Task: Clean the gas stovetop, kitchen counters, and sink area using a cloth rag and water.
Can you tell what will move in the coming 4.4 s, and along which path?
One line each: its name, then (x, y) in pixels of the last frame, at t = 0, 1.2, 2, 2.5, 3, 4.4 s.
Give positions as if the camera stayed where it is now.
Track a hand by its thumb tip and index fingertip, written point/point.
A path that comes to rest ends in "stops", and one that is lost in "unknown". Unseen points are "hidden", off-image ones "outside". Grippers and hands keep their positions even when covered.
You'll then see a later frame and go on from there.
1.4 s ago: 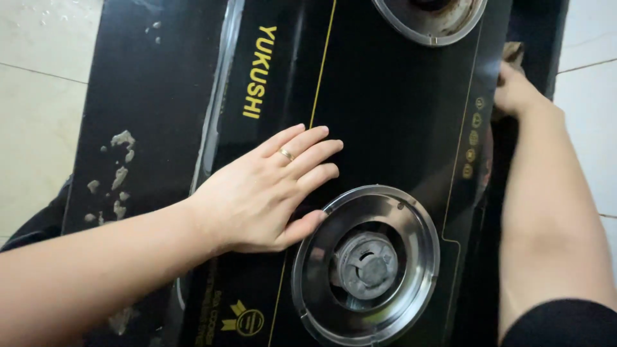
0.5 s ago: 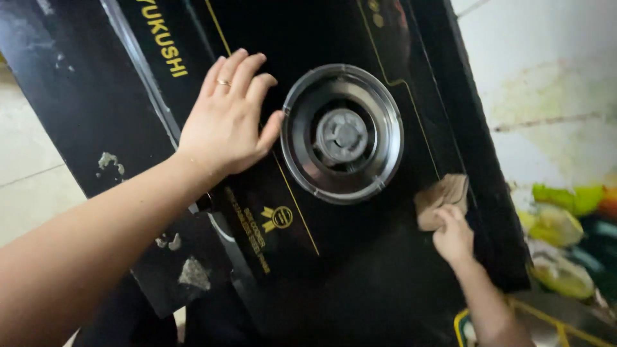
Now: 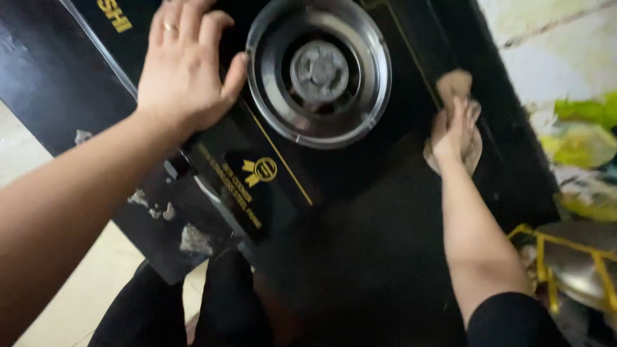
brown cloth rag: (454, 111) (465, 141) (354, 288) (337, 222) outside outside
left hand: (244, 57)/(225, 22) (333, 194)/(360, 165) (337, 189)/(361, 160) (332, 190)/(359, 162) (341, 197)/(364, 172) (319, 304)/(350, 293)
right hand: (438, 120)/(455, 102) (457, 139)/(475, 131) (349, 299)/(353, 282) (319, 245)/(326, 236) outside (437, 344)/outside

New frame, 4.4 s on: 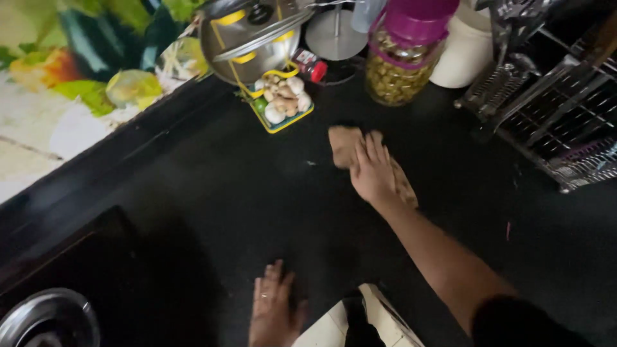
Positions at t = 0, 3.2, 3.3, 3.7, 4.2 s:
brown cloth rag: (366, 164) outside outside outside outside
right hand: (355, 166)/(359, 140) outside outside outside outside

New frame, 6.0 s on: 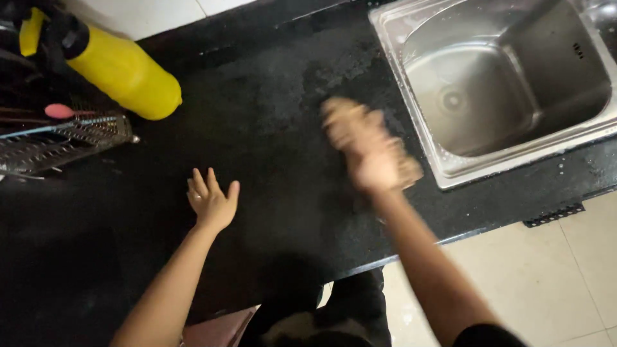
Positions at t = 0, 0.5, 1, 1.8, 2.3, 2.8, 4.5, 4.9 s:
brown cloth rag: (368, 143) (320, 130) (284, 103) (231, 101) (341, 38) (353, 124) outside outside
left hand: (236, 186)/(210, 173) (255, 222)/(213, 174) (259, 223)/(210, 178) (259, 222)/(212, 176) (256, 223)/(212, 176) (254, 214)/(208, 168) unknown
right hand: (345, 130)/(329, 125) (311, 145)/(314, 129) (281, 92)/(278, 79) (199, 103)/(190, 87) (338, 30)/(344, 25) (329, 127)/(337, 106) outside outside

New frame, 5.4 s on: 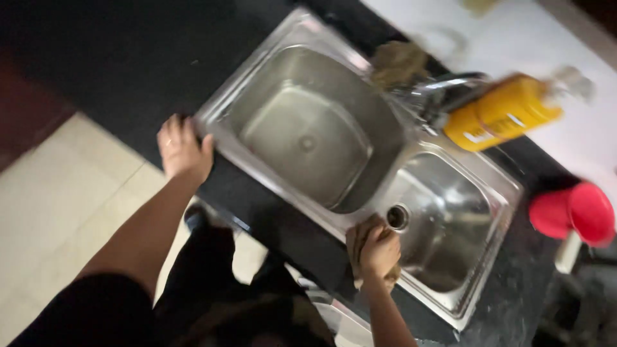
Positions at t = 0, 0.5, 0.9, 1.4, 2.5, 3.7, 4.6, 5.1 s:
brown cloth rag: (368, 247) (330, 156) (309, 174) (330, 175) (319, 182) (313, 44) (242, 100) (234, 112)
left hand: (210, 136)/(186, 119) (192, 134)/(180, 107) (195, 139)/(182, 107) (198, 138)/(185, 107) (198, 137)/(186, 105) (201, 137)/(187, 105) (196, 140)/(176, 103) (184, 133)/(169, 100)
right hand: (380, 226)/(383, 237) (339, 152)/(351, 149) (310, 188)/(321, 168) (333, 165)/(332, 165) (322, 167)/(339, 163) (316, 25)/(320, 12) (219, 110)/(215, 95) (215, 132)/(208, 124)

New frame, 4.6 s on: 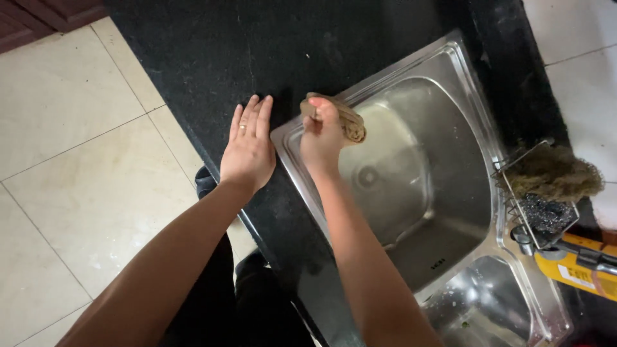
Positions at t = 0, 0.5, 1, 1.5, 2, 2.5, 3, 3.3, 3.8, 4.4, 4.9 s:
brown cloth rag: (337, 118) (323, 130) (324, 180) (369, 236) (350, 223) (349, 140) (319, 146) (321, 151) (341, 215) (382, 235) (349, 218)
left hand: (267, 146)/(266, 97) (260, 137)/(263, 95) (262, 136)/(266, 99) (265, 135)/(272, 101) (260, 134)/(273, 101) (264, 133)/(274, 104) (263, 139)/(276, 105) (269, 137)/(274, 106) (265, 143)/(277, 109) (264, 140)/(279, 111) (267, 144)/(278, 115)
right hand: (305, 115)/(310, 98) (290, 142)/(288, 131) (319, 205)/(321, 208) (373, 223)/(376, 212) (333, 212)/(330, 207) (357, 141)/(377, 134) (289, 145)/(304, 126) (299, 168)/(303, 160) (360, 280)/(363, 272) (423, 242)/(428, 232) (356, 207)/(362, 206)

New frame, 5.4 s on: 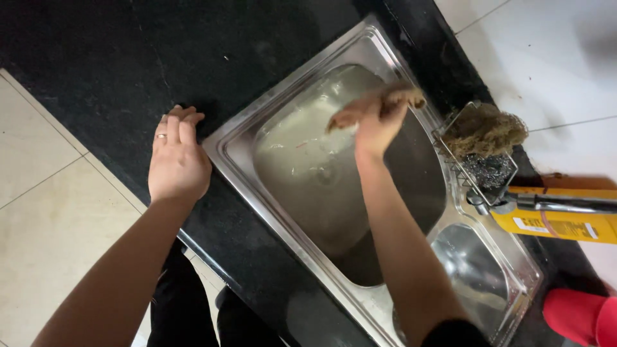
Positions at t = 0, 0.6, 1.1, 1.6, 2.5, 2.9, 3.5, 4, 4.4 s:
brown cloth rag: (374, 108) (385, 105) (396, 169) (351, 91) (390, 173) (399, 208) (389, 196) (344, 208) (385, 207)
right hand: (371, 92)/(388, 90) (387, 107)/(422, 93) (413, 159)/(439, 152) (362, 31)/(374, 7) (433, 182)/(459, 179) (431, 208)/(470, 216) (414, 189)/(416, 163) (339, 204)/(348, 198) (421, 199)/(401, 194)

